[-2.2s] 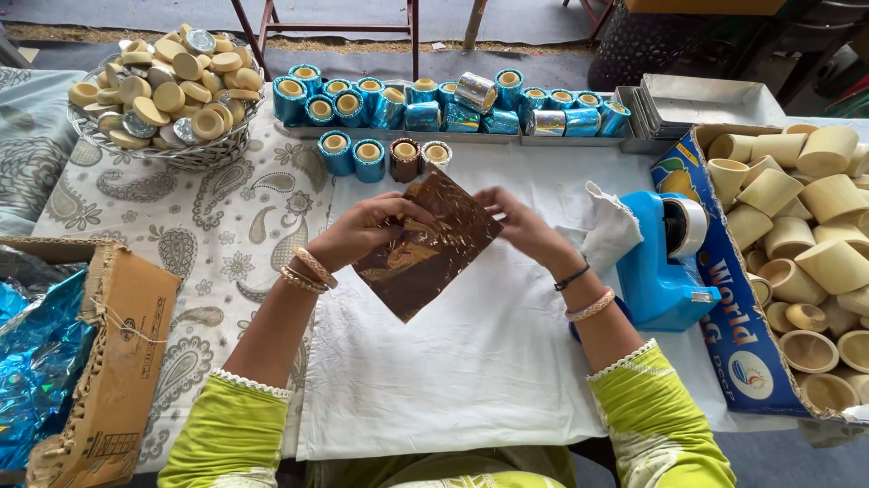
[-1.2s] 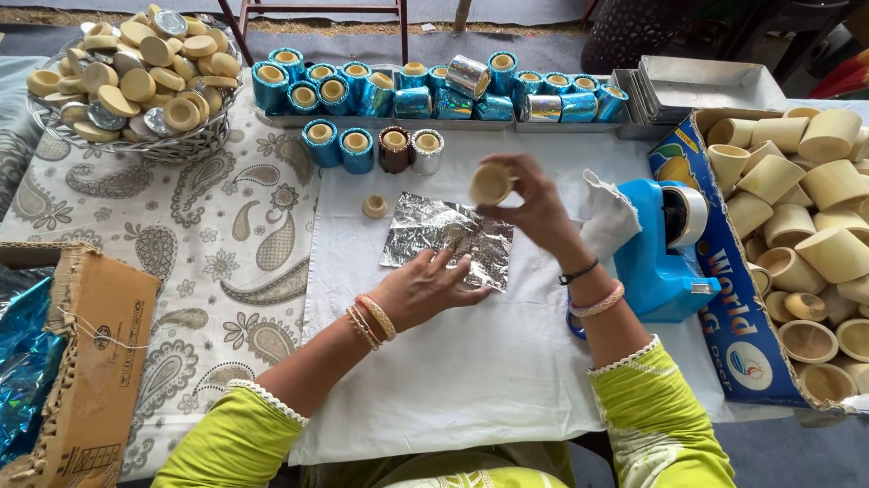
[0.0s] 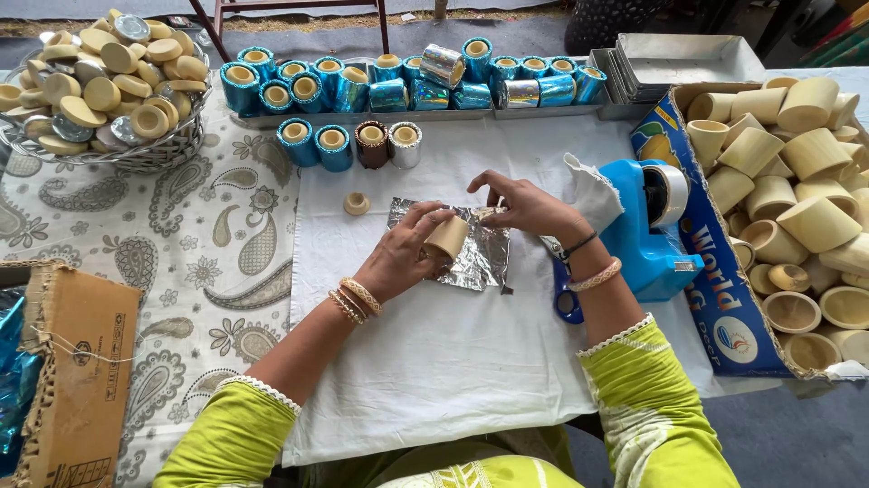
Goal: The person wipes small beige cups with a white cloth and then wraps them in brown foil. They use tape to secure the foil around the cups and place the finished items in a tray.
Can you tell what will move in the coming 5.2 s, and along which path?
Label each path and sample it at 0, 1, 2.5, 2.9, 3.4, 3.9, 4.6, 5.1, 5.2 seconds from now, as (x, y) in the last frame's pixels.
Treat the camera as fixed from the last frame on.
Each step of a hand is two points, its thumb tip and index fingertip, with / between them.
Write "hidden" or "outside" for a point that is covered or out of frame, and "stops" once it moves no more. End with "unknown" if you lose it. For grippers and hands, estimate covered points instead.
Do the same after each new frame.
brown and silver foil sheet: (455, 247) (455, 247) (433, 250) (432, 238) (432, 240) (430, 242) (417, 240) stops
small beige cup: (447, 239) (451, 235) (430, 225) hidden hidden hidden hidden hidden hidden
left hand: (441, 263)/(453, 209) (448, 259)/(442, 210) (429, 241)/(428, 213) (439, 240)/(432, 211) (438, 239)/(439, 215) (439, 237)/(441, 214) (393, 215)/(393, 185) (400, 225)/(401, 190) (394, 224)/(404, 195)
right hand: (480, 225)/(471, 192) (477, 197)/(476, 177) (437, 220)/(436, 189) (453, 193)/(451, 179) (452, 196)/(446, 188) (448, 218)/(450, 191) (433, 247)/(432, 226) stops

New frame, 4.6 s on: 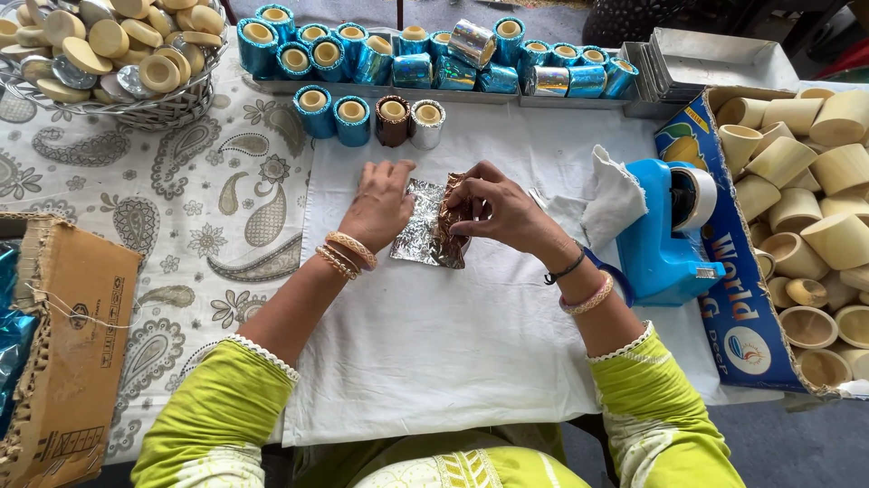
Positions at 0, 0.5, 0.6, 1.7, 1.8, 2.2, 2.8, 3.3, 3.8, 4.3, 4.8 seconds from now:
brown and silver foil sheet: (434, 222) (437, 229) (439, 227) (474, 207) (474, 207) (476, 206) (498, 211) (498, 211) (487, 204) stops
small beige cup: hidden hidden hidden (476, 218) (477, 217) (477, 218) (475, 200) (476, 204) (476, 201) stops
piece of clear tape: hidden hidden hidden hidden hidden hidden hidden hidden hidden (706, 234) (702, 266)
left hand: (408, 195)/(411, 164) (414, 206)/(418, 170) (408, 204)/(420, 175) (464, 213)/(473, 188) (463, 213)/(468, 194) (457, 201)/(470, 187) (469, 214)/(480, 205) (465, 218)/(482, 202) (457, 206)/(470, 197) stops
right hand: (450, 231)/(450, 209) (454, 233)/(451, 213) (450, 234)/(452, 214) (490, 216)/(482, 192) (493, 214)/(486, 192) (495, 216)/(486, 195) (531, 222)/(536, 210) (704, 254)/(709, 252) (696, 254)/(702, 254) (713, 254)/(711, 249) (715, 274)/(743, 266)

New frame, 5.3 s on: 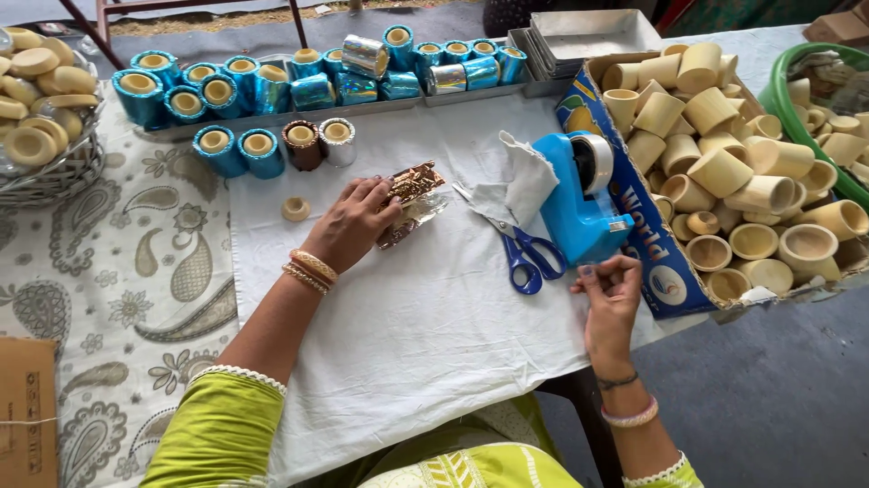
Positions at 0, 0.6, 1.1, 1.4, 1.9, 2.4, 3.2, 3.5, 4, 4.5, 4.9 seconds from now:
piece of clear tape: (587, 270) (410, 206) (407, 207) (419, 205) (420, 204) hidden hidden hidden hidden hidden hidden
right hand: (585, 270)/(605, 266) (411, 203)/(421, 192) (409, 207)/(422, 199) (425, 218)/(430, 202) (434, 208)/(429, 204) (421, 203)/(419, 198) (416, 198)/(417, 194) (412, 202)/(416, 198) (412, 201)/(427, 186) (447, 195)/(448, 178) (430, 242)/(423, 221)

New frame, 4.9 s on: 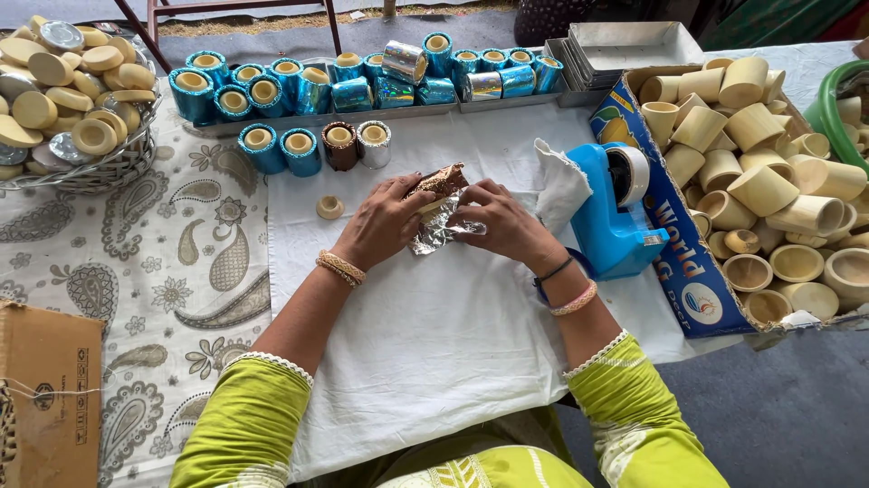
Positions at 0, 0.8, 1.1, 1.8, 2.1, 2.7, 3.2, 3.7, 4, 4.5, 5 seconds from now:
brown and silver foil sheet: (440, 207) (442, 204) (443, 206) (445, 196) (438, 187) stops
left hand: (419, 219)/(432, 194) (438, 247)/(433, 194) (442, 262)/(431, 197) (415, 237)/(429, 194) (439, 245)/(438, 198) (424, 200)/(420, 193) (411, 196)/(414, 184) (423, 201)/(424, 191) stops
right hand: (457, 244)/(452, 223) (455, 236)/(458, 220) (472, 233)/(458, 219) (461, 223)/(455, 211) (447, 201)/(451, 192) (435, 188)/(436, 176) (437, 188)/(447, 180) (435, 188)/(442, 177) (454, 168)/(451, 153) (643, 202)/(647, 203) (660, 222)/(666, 226)

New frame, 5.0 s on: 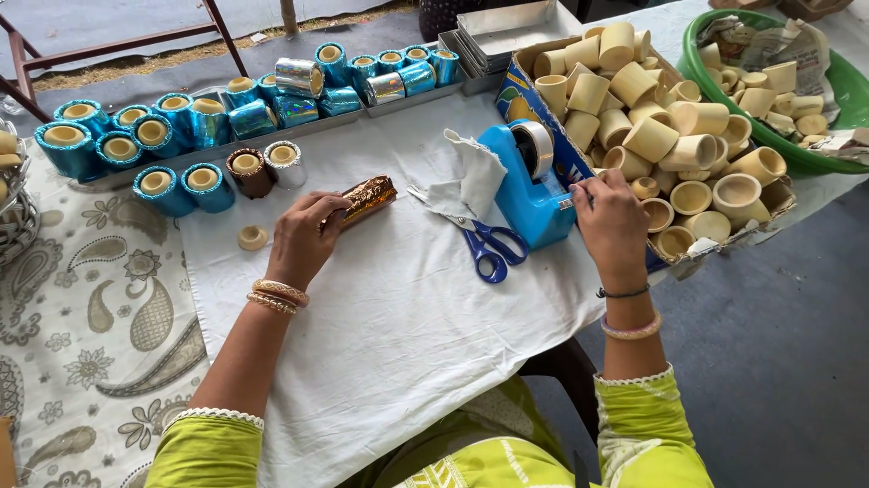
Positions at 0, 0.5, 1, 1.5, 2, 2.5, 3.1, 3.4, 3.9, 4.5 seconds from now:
brown and silver foil sheet: (361, 201) (360, 202) (359, 202) (358, 203) (359, 202) (353, 212) (359, 207) (365, 207) (361, 204) (333, 188)
piece of clear tape: hidden (556, 181) (566, 202) (564, 225) (407, 198) (351, 196) hidden hidden hidden hidden
left hand: (342, 213)/(349, 203) (341, 215)/(348, 204) (341, 215)/(347, 204) (343, 217)/(347, 205) (344, 217)/(344, 206) (347, 217)/(348, 206) (347, 217)/(347, 208) (349, 221)/(349, 213) (346, 221)/(346, 209) (325, 211)/(298, 170)
right hand: (572, 187)/(579, 189) (563, 186)/(569, 187) (574, 203)/(591, 194) (569, 220)/(585, 218) (414, 220)/(420, 203) (360, 197)/(352, 187) (359, 200)/(353, 181) (368, 192)/(365, 188) (356, 181)/(356, 182) (383, 116)/(367, 137)

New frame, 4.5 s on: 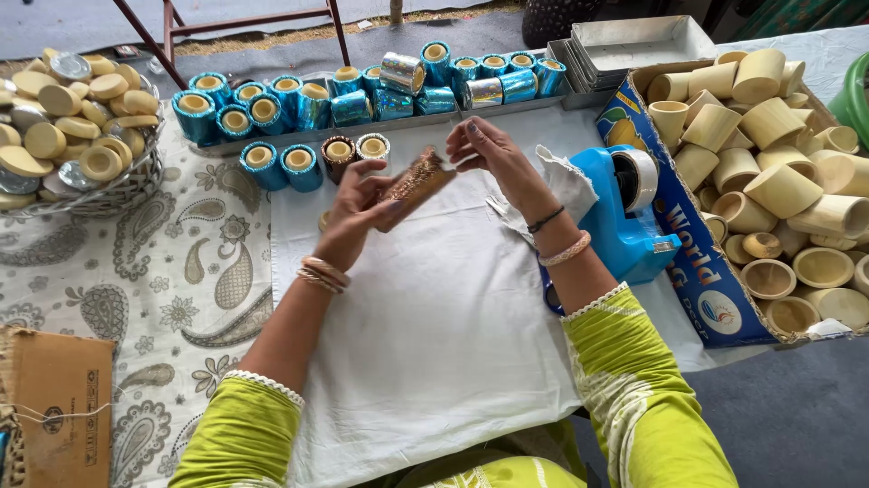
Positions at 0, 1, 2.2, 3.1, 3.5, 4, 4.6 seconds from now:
brown and silver foil sheet: (413, 188) (406, 214) (382, 173) (404, 182) (395, 196) (406, 193) (409, 186)
left hand: (400, 210)/(383, 166) (383, 239)/(379, 169) (375, 199)/(352, 152) (408, 190)/(386, 163) (383, 196)/(387, 171) (383, 195)/(386, 174) (371, 184)/(372, 166)
right hand: (474, 125)/(454, 143) (442, 232)/(416, 202) (431, 165)/(435, 157) (435, 178)/(418, 180) (420, 180)/(414, 185) (430, 173)/(419, 176) (435, 169)/(428, 172)

